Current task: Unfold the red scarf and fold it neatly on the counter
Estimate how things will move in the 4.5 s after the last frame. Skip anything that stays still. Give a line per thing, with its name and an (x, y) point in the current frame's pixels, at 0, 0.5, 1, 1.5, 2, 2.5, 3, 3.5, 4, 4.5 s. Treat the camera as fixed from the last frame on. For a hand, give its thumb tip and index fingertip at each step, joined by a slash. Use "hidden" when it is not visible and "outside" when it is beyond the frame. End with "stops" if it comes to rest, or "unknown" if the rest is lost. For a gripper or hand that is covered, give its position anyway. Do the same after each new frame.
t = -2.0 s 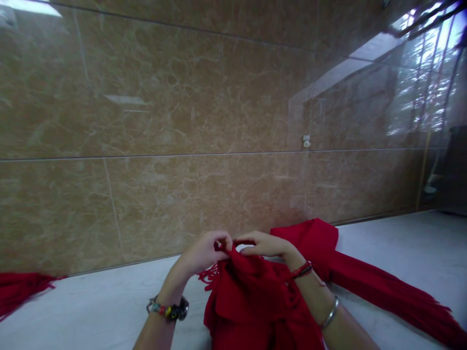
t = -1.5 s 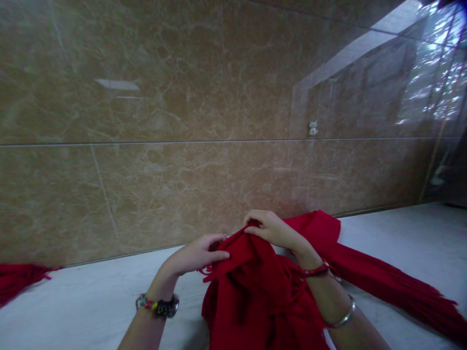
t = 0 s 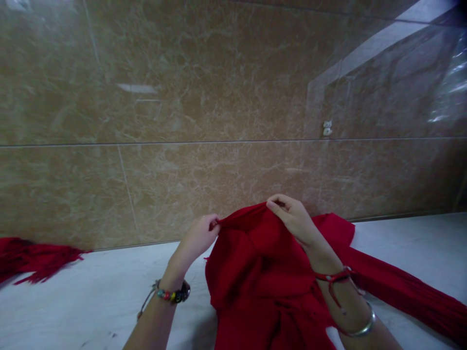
red fringed scarf: (261, 282) (258, 272) (244, 254) (245, 269) (249, 264) (235, 265) (252, 283) (253, 300) (238, 304) (241, 306)
left hand: (219, 226)/(222, 229) (219, 226)/(214, 228) (166, 206)/(167, 201) (168, 225)/(178, 224) (161, 218)/(169, 211) (128, 214)/(134, 206) (138, 218)/(144, 215) (185, 223)/(183, 231) (214, 217)/(212, 226) (223, 216)/(222, 225)
right hand: (265, 204)/(264, 210) (290, 190)/(286, 196) (311, 186)/(307, 191) (288, 198)/(286, 203) (304, 191)/(304, 193) (293, 198)/(290, 200) (299, 199)/(301, 205) (276, 224)/(275, 221) (223, 241)/(221, 237) (226, 243)/(222, 241)

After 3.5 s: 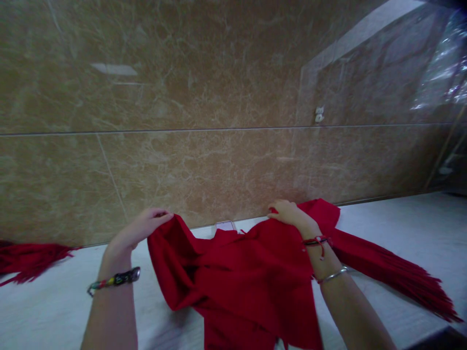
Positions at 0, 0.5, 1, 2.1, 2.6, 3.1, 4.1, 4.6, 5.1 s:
red fringed scarf: (247, 282) (233, 287) (235, 288) (252, 266) (227, 246) (216, 266) (212, 266) (225, 270) (226, 267)
left hand: (177, 215)/(175, 222) (206, 207)/(205, 216) (216, 205)/(214, 215) (198, 217)/(204, 217) (139, 221)/(153, 212) unknown
right hand: (268, 211)/(267, 208) (217, 230)/(214, 226) (220, 231)/(216, 230) (271, 183)/(268, 187) (324, 181)/(322, 181) (267, 211)/(263, 206) (257, 206)/(257, 210) (263, 193)/(261, 197) (246, 216)/(242, 205)

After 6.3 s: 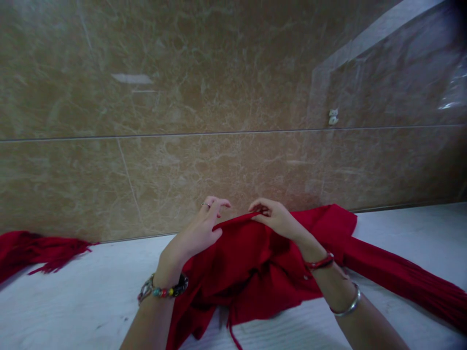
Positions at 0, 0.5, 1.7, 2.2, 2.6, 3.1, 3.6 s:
red fringed scarf: (244, 270) (257, 261) (264, 258) (260, 270) (265, 261) stops
left hand: (215, 227)/(230, 209) (204, 223)/(214, 218) (213, 220)/(218, 218) (224, 225)/(225, 224) (205, 219)/(209, 221) (207, 220)/(218, 216) (175, 217)/(190, 209)
right hand: (250, 218)/(248, 215) (291, 194)/(291, 198) (276, 199)/(278, 203) (255, 216)/(248, 218) (276, 197)/(275, 188) (269, 198)/(267, 201) (294, 190)/(293, 192)

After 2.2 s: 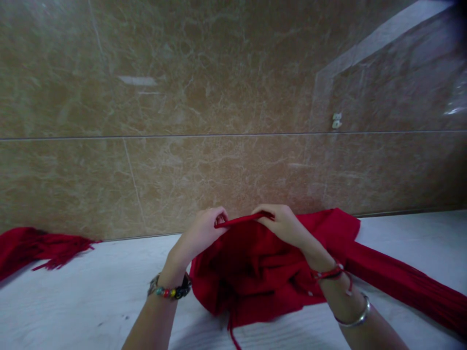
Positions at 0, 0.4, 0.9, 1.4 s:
red fringed scarf: (263, 272) (268, 264) stops
left hand: (227, 226)/(228, 225) (208, 220)/(213, 222) (210, 221)/(221, 217) (179, 217)/(193, 210)
right hand: (258, 218)/(251, 220) (279, 200)/(278, 191) (272, 201)/(271, 204) (297, 194)/(297, 195)

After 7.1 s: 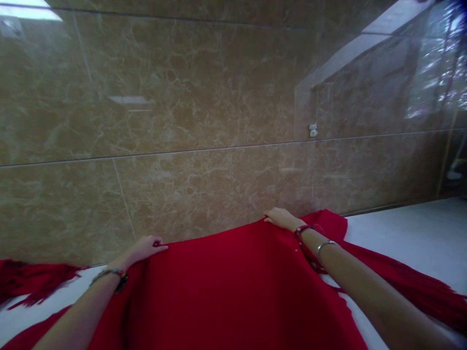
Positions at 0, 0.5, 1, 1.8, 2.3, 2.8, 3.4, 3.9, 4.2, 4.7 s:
red fringed scarf: (215, 297) (210, 324) (208, 332) (200, 324) (202, 320) (187, 323) stops
left hand: (169, 246)/(161, 252) (206, 268)/(203, 255) (198, 293)/(197, 274) (216, 268)/(208, 256) (212, 271)/(206, 260) (269, 327)/(270, 292) (274, 342)/(280, 311) unknown
right hand: (266, 218)/(266, 219) (260, 257)/(256, 247) (253, 282)/(252, 265) (261, 259)/(255, 254) unknown

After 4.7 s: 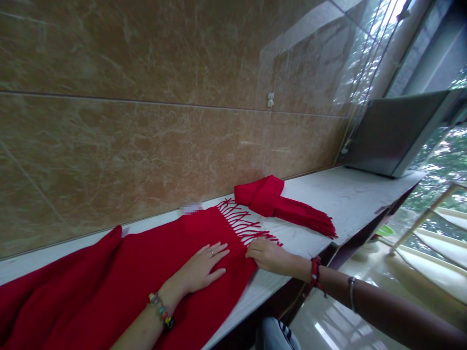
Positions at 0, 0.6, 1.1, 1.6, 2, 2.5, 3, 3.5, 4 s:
right hand: (253, 258)/(247, 262) (267, 266)/(251, 255) (276, 243)/(265, 247) (251, 264)/(249, 267) (254, 259)/(252, 264) (271, 238)/(268, 244) (268, 251)/(261, 256) (279, 256)/(274, 263) (288, 250)/(287, 259)

